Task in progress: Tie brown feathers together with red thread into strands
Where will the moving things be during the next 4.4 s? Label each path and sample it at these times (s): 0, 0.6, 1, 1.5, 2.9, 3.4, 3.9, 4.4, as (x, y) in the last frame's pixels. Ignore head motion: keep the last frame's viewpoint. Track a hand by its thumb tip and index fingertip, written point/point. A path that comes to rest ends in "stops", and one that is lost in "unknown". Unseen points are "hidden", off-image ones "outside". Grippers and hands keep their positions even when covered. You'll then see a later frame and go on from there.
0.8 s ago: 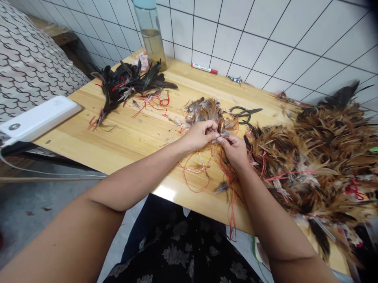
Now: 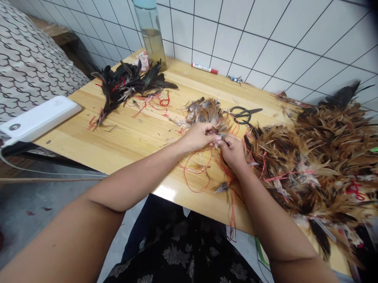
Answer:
small bunch of brown feathers: (223, 130) (215, 123) (219, 129) (228, 127) (221, 137) (221, 130) (222, 130) (223, 128)
right hand: (217, 140)/(218, 147) (217, 139)/(215, 140) (215, 140)/(219, 148) (222, 136)/(221, 140) (224, 139)/(221, 144) (220, 139)/(217, 145) (217, 138)/(217, 143) (220, 138)/(220, 144)

